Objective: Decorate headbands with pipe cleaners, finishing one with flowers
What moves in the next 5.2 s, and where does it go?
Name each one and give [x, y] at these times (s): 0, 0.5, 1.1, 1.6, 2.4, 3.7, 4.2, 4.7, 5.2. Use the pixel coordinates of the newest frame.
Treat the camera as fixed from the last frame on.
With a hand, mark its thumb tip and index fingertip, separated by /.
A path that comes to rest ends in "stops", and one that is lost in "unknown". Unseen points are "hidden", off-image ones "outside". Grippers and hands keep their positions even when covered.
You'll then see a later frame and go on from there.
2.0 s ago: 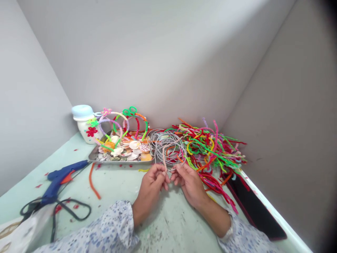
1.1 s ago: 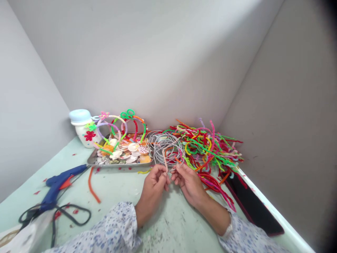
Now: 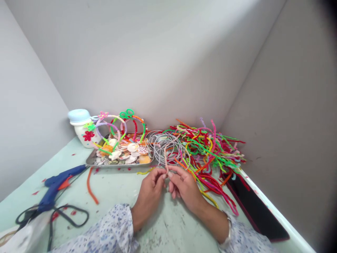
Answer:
pale pink pipe cleaner: [166, 156] [170, 157] [185, 190] [199, 160] [194, 185] [192, 194] [191, 190] [195, 195] [197, 203]
left hand: [167, 174]/[169, 174] [165, 174]/[168, 174] [160, 172]/[162, 171] [165, 175]/[168, 176] [162, 175]/[164, 180] [161, 173]/[162, 182] [159, 172]/[161, 179] [165, 177]/[166, 184] [167, 180]/[167, 185]
right hand: [170, 173]/[165, 169] [166, 180]/[164, 177] [165, 187]/[162, 179] [169, 176]/[165, 174] [168, 181]/[163, 180] [168, 184]/[162, 184] [170, 179]/[168, 175] [178, 168]/[177, 176] [178, 170]/[176, 175]

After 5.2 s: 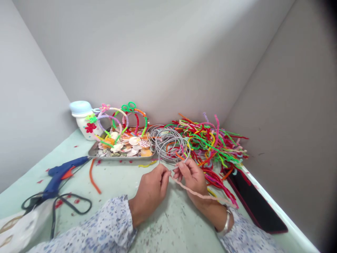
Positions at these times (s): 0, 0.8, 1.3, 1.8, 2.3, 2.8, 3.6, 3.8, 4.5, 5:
bare gray headband: [175, 150] [175, 150] [177, 150] [177, 151] [179, 150] [178, 151] [181, 153] [183, 156] [183, 158] [183, 159]
pale pink pipe cleaner: [198, 195] [198, 200] [198, 201] [198, 206] [198, 206] [200, 210] [199, 207] [197, 207] [196, 209] [196, 210]
right hand: [180, 163]/[178, 168] [181, 163]/[178, 169] [181, 164]/[179, 168] [181, 165]/[179, 171] [182, 164]/[180, 171] [180, 166]/[179, 174] [174, 168]/[173, 166] [169, 171]/[168, 169] [170, 172]/[167, 169] [173, 171]/[168, 170]

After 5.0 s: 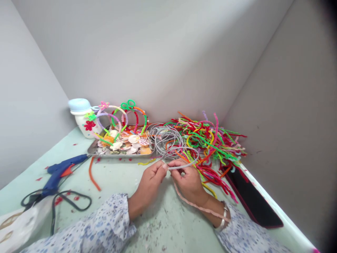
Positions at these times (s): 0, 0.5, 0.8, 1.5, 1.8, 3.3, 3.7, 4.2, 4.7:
bare gray headband: [182, 157] [182, 156] [183, 157] [183, 155] [180, 152] [176, 150] stops
pale pink pipe cleaner: [195, 206] [194, 205] [194, 206] [193, 205] [192, 201] [176, 163] [175, 161] [176, 149] [178, 148]
left hand: [167, 165]/[163, 178] [167, 166]/[166, 177] [166, 165]/[166, 177] [166, 162]/[166, 173] [165, 161]/[167, 168] [163, 162]/[165, 163] [166, 164]/[166, 167] stops
right hand: [172, 169]/[167, 167] [172, 168]/[168, 166] [173, 168]/[167, 166] [173, 167]/[169, 163] [179, 163]/[175, 165] [179, 159]/[173, 163] [180, 159]/[174, 162] [181, 160]/[177, 162] [180, 160]/[174, 158]

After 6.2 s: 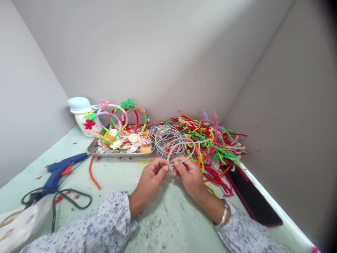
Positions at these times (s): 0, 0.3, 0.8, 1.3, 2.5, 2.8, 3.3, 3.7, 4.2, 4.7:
pale pink pipe cleaner: [183, 142] [178, 145] [176, 145] [175, 144] [179, 147] [182, 149] [186, 155] [187, 159] stops
left hand: [171, 167]/[172, 167] [169, 165]/[169, 166] [168, 165]/[167, 165] [167, 165]/[167, 164] [165, 165]/[168, 164] [166, 164]/[168, 172] [167, 165]/[168, 173] [167, 165]/[168, 174] [167, 167]/[169, 173] [168, 167]/[170, 171]

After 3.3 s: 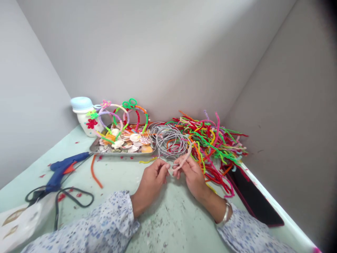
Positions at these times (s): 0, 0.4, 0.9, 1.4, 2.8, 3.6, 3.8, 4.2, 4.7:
bare gray headband: [175, 148] [175, 148] [175, 149] [176, 149] [177, 149] [173, 146] [171, 145] [175, 147] [182, 152]
pale pink pipe cleaner: [187, 155] [188, 159] [188, 159] [190, 160] [192, 160] [189, 156] [198, 178] [198, 175] [203, 162]
left hand: [168, 164]/[169, 172] [168, 165]/[169, 173] [168, 167]/[170, 172] [169, 166]/[171, 170] [168, 165]/[169, 171] [163, 160]/[163, 164] [162, 158]/[162, 163] [165, 161]/[166, 168] [168, 164]/[169, 172]
right hand: [180, 159]/[178, 164] [181, 159]/[178, 163] [181, 159]/[178, 164] [181, 159]/[179, 164] [182, 159]/[179, 163] [174, 167]/[172, 168] [171, 174]/[165, 173] [169, 171]/[169, 164] [172, 167]/[170, 168]

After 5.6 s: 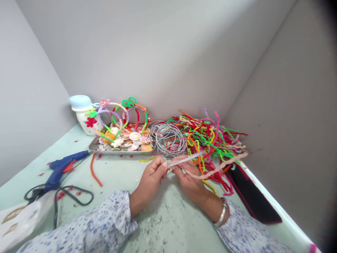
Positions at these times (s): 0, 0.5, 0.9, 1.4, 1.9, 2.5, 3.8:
bare gray headband: [187, 157] [189, 159] [187, 156] [185, 153] [180, 150] stops
pale pink pipe cleaner: [210, 174] [212, 173] [207, 154] [201, 151] [198, 150] [194, 153] [185, 151]
left hand: [168, 163]/[165, 173] [170, 163]/[166, 173] [169, 162]/[168, 171] [166, 164]/[167, 170] [169, 165]/[170, 170] [170, 166]/[172, 174] [170, 166]/[173, 169]
right hand: [173, 165]/[167, 166] [174, 166]/[169, 167] [173, 164]/[174, 161] [172, 167]/[170, 166] [174, 165]/[172, 165] [174, 164]/[173, 168] [174, 164]/[173, 164]

